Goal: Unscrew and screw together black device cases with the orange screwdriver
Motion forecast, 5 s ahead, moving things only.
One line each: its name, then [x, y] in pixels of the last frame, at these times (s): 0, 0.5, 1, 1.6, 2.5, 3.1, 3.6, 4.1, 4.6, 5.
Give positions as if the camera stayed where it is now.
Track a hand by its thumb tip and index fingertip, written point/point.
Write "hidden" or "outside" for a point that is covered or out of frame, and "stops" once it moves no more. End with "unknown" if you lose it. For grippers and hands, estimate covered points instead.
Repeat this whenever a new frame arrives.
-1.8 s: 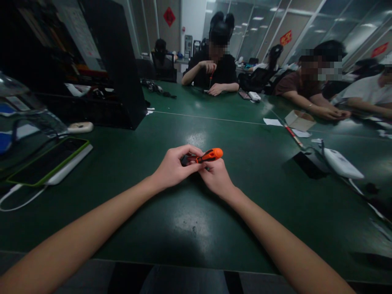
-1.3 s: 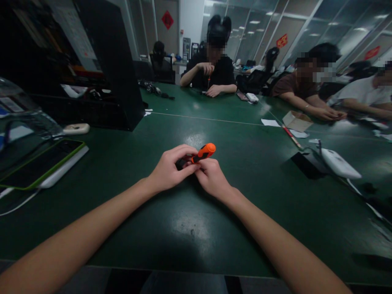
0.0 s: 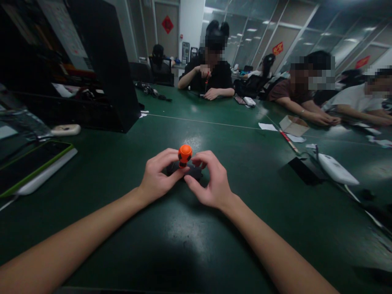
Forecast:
orange and black screwdriver: [184, 158] [235, 154] [238, 157] [230, 160] [226, 163] [226, 161] [234, 164] [222, 166] [222, 162] [224, 162]
left hand: [189, 168]/[189, 164] [192, 185]/[196, 162] [193, 177]/[194, 167] stops
right hand: [186, 178]/[188, 163] [223, 153]/[225, 155] [228, 154]/[229, 160] [227, 154]/[222, 161] [226, 156]/[220, 162] [223, 154]/[219, 161] [219, 160]/[220, 164] [214, 158]/[213, 167] [217, 154]/[213, 165] [219, 154]/[215, 162]

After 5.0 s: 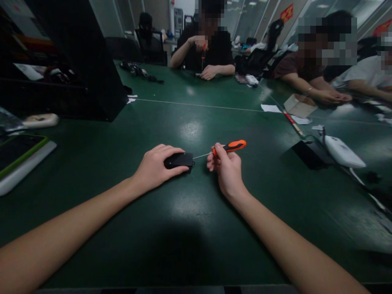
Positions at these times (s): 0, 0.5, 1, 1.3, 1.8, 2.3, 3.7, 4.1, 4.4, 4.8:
orange and black screwdriver: [222, 149] [214, 150] [213, 150] [215, 149] [205, 152] [204, 152] [200, 158] [201, 154] [199, 153] [204, 152]
left hand: [188, 168]/[185, 154] [180, 164]/[179, 153] [180, 165]/[180, 154] [180, 164]/[180, 154] [182, 167]/[181, 155] [174, 168]/[175, 155] [172, 168]/[175, 155] [172, 170]/[175, 156] stops
right hand: [217, 141]/[212, 150] [216, 139]/[208, 147] [210, 143]/[207, 149] [213, 141]/[209, 149] [214, 142]/[203, 151] [210, 145]/[212, 147] [200, 159]/[196, 157] [204, 157]/[199, 154] [202, 157]/[196, 154] [207, 156]/[202, 152]

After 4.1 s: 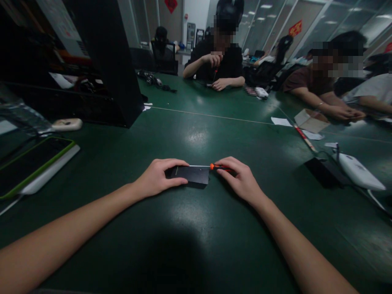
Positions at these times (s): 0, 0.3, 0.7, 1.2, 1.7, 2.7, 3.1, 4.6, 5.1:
orange and black screwdriver: [216, 167] [213, 166] [218, 165] [218, 166] [208, 169] [206, 167] [209, 168] [205, 179] [205, 179]
flat black case lid: [190, 173] [191, 173] [191, 174] [191, 175] [192, 176] [190, 176] [189, 175] [183, 148] [182, 150]
left hand: [187, 181]/[189, 166] [187, 182]/[189, 166] [188, 182]/[190, 167] [188, 183]/[191, 168] [188, 185]/[191, 168] [187, 187]/[192, 168] [188, 184]/[191, 169] [177, 155]/[179, 150] [177, 155]/[178, 150]
right hand: [218, 170]/[213, 166] [216, 170]/[210, 166] [221, 169]/[216, 165] [223, 169]/[218, 166] [212, 173]/[205, 168] stops

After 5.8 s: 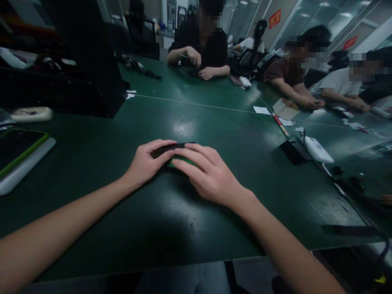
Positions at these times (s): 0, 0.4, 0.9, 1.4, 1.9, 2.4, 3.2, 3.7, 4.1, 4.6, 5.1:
black device case with green circuit board: [182, 163] [182, 163] [183, 165] [220, 163] [328, 186] [323, 189] stops
flat black case lid: [179, 146] [183, 155] [178, 143] [171, 138] [181, 143] [194, 177] [355, 191] [338, 184] [326, 182] [331, 182] [322, 180]
left hand: [176, 152]/[178, 144] [175, 154]/[177, 155] [168, 142]/[169, 144] [166, 143]/[167, 136] [174, 150]/[173, 143] [184, 181]/[195, 179] [186, 179]/[197, 173] [187, 180]/[197, 177] [187, 182]/[196, 180] stops
right hand: [187, 174]/[173, 163] [200, 157]/[194, 156] [185, 172]/[189, 147] [221, 170]/[224, 149] [321, 183]/[326, 181] [210, 177]/[198, 167] [330, 181]/[334, 180] [321, 182]/[324, 177] [318, 187]/[314, 171] [318, 176]/[315, 173] [317, 171]/[313, 171]

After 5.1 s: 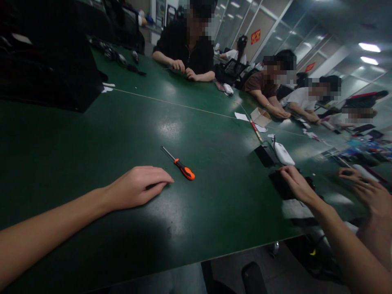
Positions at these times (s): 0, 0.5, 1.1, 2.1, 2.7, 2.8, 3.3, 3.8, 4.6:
orange and black screwdriver: [181, 166] [181, 166] [181, 166] [191, 145] [191, 136] [191, 134] [192, 137] [194, 139] [195, 136]
closed black device case: [265, 156] [265, 156] [227, 157] [164, 170] [168, 170] stops
left hand: [164, 183]/[174, 184] [164, 184]/[173, 185] [160, 172]/[169, 164] [170, 174]/[174, 163] [173, 173]/[177, 162] stops
right hand: [282, 171]/[278, 171] [286, 154]/[283, 159] [231, 166]/[241, 166] [192, 149]/[191, 146] [188, 132]/[188, 131] [189, 131]/[188, 130] [189, 134]/[183, 134] [190, 130]/[182, 128] [195, 119]/[189, 121]

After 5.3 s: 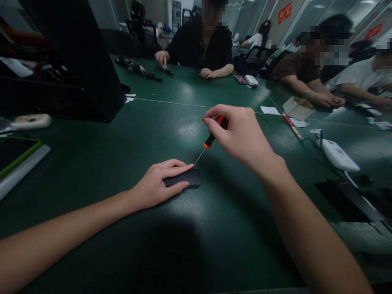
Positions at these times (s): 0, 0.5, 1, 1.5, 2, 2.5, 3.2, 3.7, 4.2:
orange and black screwdriver: [210, 140] [206, 140] [206, 149] [207, 153] [207, 151] [207, 155] [204, 154] [205, 153] [202, 153]
left hand: [187, 182]/[195, 165] [187, 183]/[193, 167] [188, 183]/[192, 169] [186, 182]/[191, 168] [179, 182]/[183, 168] stops
right hand: [208, 119]/[202, 122] [202, 130]/[190, 117] [200, 141]/[198, 133] [200, 148]/[198, 148] [197, 142]/[197, 137] [207, 158]/[194, 153] [203, 155]/[188, 150] [204, 153]/[191, 149] [197, 149]/[189, 148]

